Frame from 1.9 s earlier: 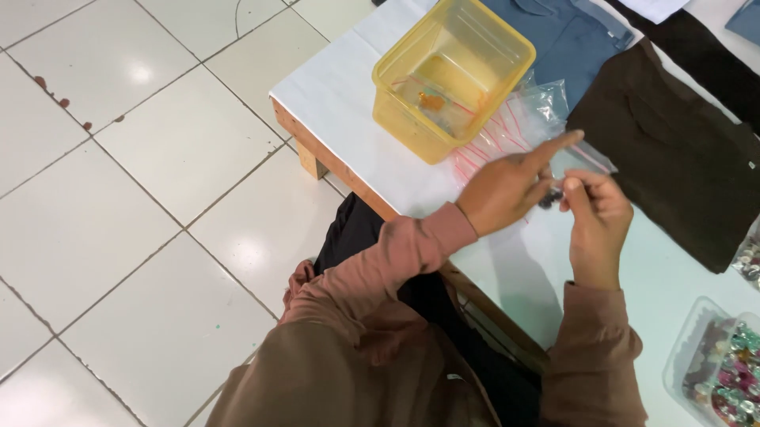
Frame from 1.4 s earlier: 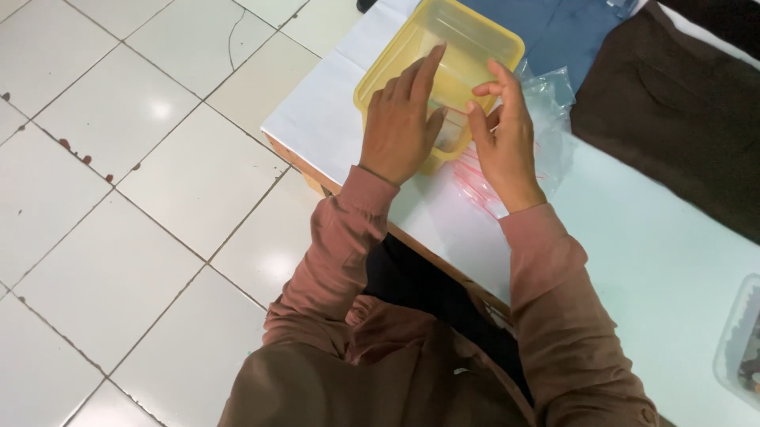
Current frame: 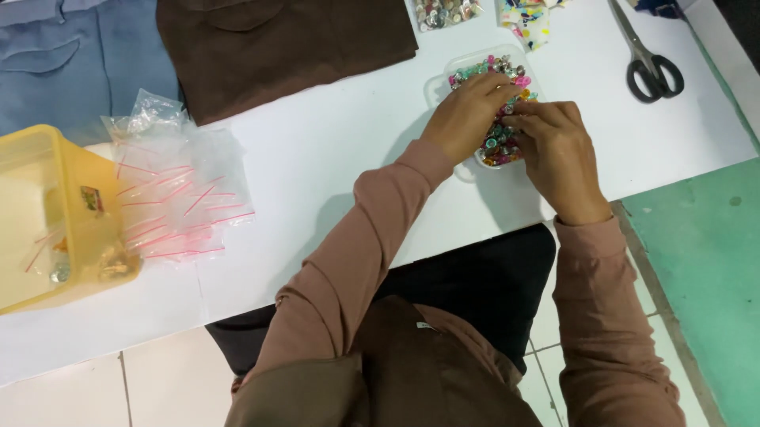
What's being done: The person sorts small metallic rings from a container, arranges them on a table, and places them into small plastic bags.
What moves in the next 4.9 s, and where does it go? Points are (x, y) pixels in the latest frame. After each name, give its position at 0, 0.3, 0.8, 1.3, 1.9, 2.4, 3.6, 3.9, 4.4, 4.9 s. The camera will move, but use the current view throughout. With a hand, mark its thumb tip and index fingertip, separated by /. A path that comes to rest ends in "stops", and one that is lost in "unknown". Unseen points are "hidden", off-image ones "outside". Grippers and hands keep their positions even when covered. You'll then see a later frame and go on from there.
bunch of small silver rings: hidden hidden (512, 96) (353, 126) (352, 141) (350, 153) (350, 153) (350, 153) (350, 153) (342, 155)
left hand: (490, 111)/(521, 86) (495, 102)/(512, 98) (502, 94)/(520, 72) (355, 128)/(360, 113) (383, 129)/(384, 105) (483, 109)/(497, 111) (485, 106)/(498, 95) (476, 98)/(490, 83) (335, 121)/(341, 119) (322, 128)/(330, 129)
right hand: (520, 130)/(506, 118) (517, 126)/(504, 116) (523, 107)/(522, 94) (393, 149)/(380, 143) (475, 95)/(452, 84) (513, 90)/(495, 80) (510, 112)/(498, 105) (512, 105)/(505, 91) (379, 142)/(368, 134) (356, 136)/(342, 130)

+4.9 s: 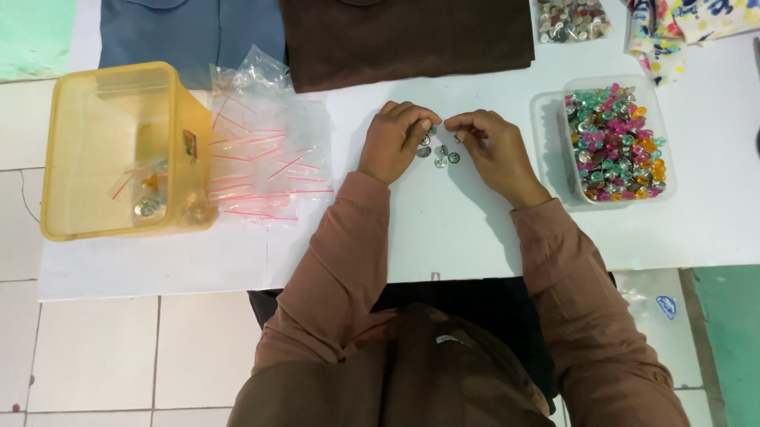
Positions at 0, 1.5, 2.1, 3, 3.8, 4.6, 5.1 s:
bunch of small silver rings: (438, 152) (437, 136) (459, 135) (435, 138) (438, 140) (436, 137) (429, 137)
left hand: (428, 121)/(436, 123) (438, 147)/(450, 115) (441, 140)/(454, 143) (420, 130)/(423, 116) (423, 132)/(423, 128) (418, 121)/(424, 122) (412, 119)/(425, 113)
right hand: (461, 136)/(449, 127) (462, 141)/(454, 132) (468, 133)/(465, 127) (460, 142)/(454, 133) (460, 141)/(450, 132) (464, 131)/(459, 126) (450, 146)/(444, 133)

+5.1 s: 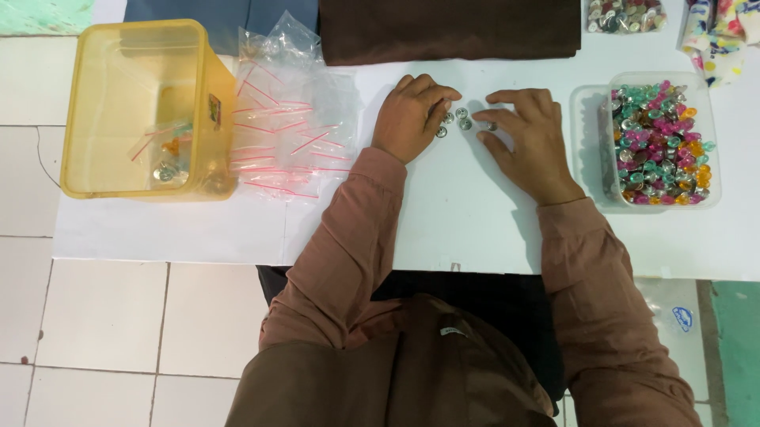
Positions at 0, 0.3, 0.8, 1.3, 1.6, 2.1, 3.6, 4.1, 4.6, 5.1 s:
bunch of small silver rings: (460, 121) (452, 118) (447, 120) (445, 128) (460, 123) (484, 115) (474, 122) stops
left hand: (444, 101)/(458, 96) (443, 102)/(458, 95) (439, 97)/(455, 89) (423, 103)/(454, 86) (436, 98)/(454, 89) (471, 130)/(470, 98) (476, 127)/(482, 110) (466, 120)/(477, 108) (459, 127)/(463, 105) (464, 119)/(464, 111)
right hand: (481, 132)/(478, 118) (478, 130)/(474, 117) (472, 136)/(471, 108) (457, 150)/(455, 116) (470, 140)/(460, 126) (492, 128)/(490, 99) (495, 114)/(490, 106) (504, 124)/(492, 102) (477, 137)/(472, 115) (479, 133)/(483, 102)

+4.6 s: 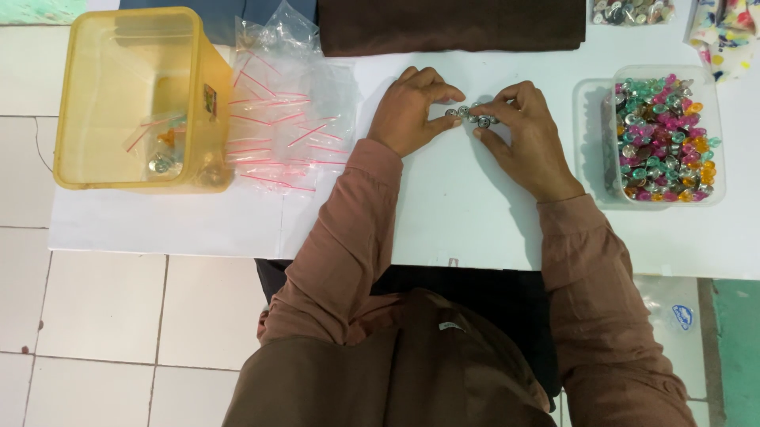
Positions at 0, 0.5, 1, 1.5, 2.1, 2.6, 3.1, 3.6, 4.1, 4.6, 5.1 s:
left hand: (460, 120)/(464, 98) (464, 113)/(465, 104) (461, 113)/(467, 103) (476, 124)/(477, 105) (487, 131)/(478, 100) (467, 125)/(476, 98) (470, 128)/(476, 98) (467, 127)/(471, 99) (470, 139)/(468, 95) (350, 160)/(330, 116) (353, 154)/(330, 122)
right hand: (478, 130)/(472, 108) (480, 127)/(484, 95) (481, 125)/(476, 103) (490, 122)/(485, 99) (492, 129)/(481, 107) (494, 122)/(487, 102) (480, 125)/(480, 102) (480, 125)/(478, 108) (478, 130)/(474, 109) (358, 106)/(353, 81) (270, 79)/(273, 66)

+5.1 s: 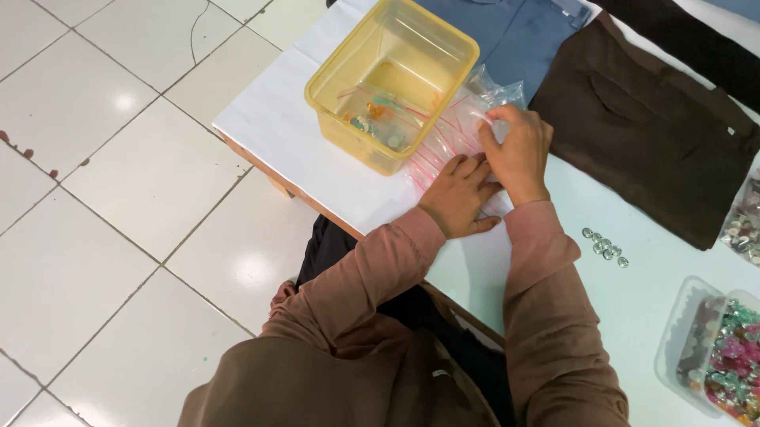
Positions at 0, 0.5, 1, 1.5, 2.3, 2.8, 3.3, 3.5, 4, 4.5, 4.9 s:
small clear zip bag: (489, 123) (619, 180) (672, 218) (700, 233) (665, 230) (656, 234) (639, 234) (636, 228) (631, 233) (623, 228) (616, 225)
left hand: (500, 221)/(498, 185) (530, 217)/(545, 172) (632, 226)/(637, 204) (648, 238)/(652, 231) (645, 230)/(647, 222) (644, 240)/(641, 226) (646, 247)/(653, 203) (647, 254)/(650, 221) (642, 270)/(650, 233) (629, 259)/(634, 232) (618, 259)/(628, 228)
right hand: (479, 125)/(490, 119) (630, 195)/(610, 198) (698, 236)/(675, 234) (731, 244)/(707, 242) (668, 238)/(689, 230) (658, 239)/(663, 235) (641, 239)/(649, 232) (648, 241)/(645, 242) (630, 243)/(626, 239) (635, 241)/(634, 238) (628, 242)/(631, 236)

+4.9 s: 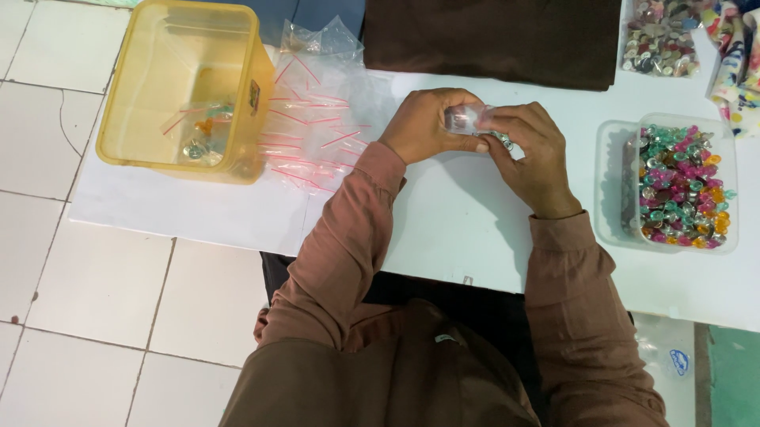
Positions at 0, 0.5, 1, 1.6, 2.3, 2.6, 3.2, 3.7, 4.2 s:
bunch of small silver rings: (503, 140) (503, 140) (503, 140) (488, 140) (487, 151) (485, 153) (466, 158) (472, 145) (480, 151)
small clear zip bag: (465, 120) (469, 118) (470, 117) (471, 93) (481, 111) (481, 113) (476, 111) (470, 102) (475, 104)
left hand: (486, 151)/(482, 115) (485, 131)/(483, 101) (481, 130)/(488, 103) (485, 102)/(481, 79) (499, 124)/(496, 99) (498, 126)/(495, 103) (497, 124)/(495, 98) (489, 111)/(486, 86) (492, 116)/(489, 90)
right hand: (483, 131)/(478, 125) (479, 128)/(473, 122) (480, 129)/(471, 121) (500, 152)/(492, 124) (518, 140)/(506, 131) (523, 131)/(520, 122) (509, 98)/(499, 89) (491, 156)/(474, 141) (506, 140)/(490, 134)

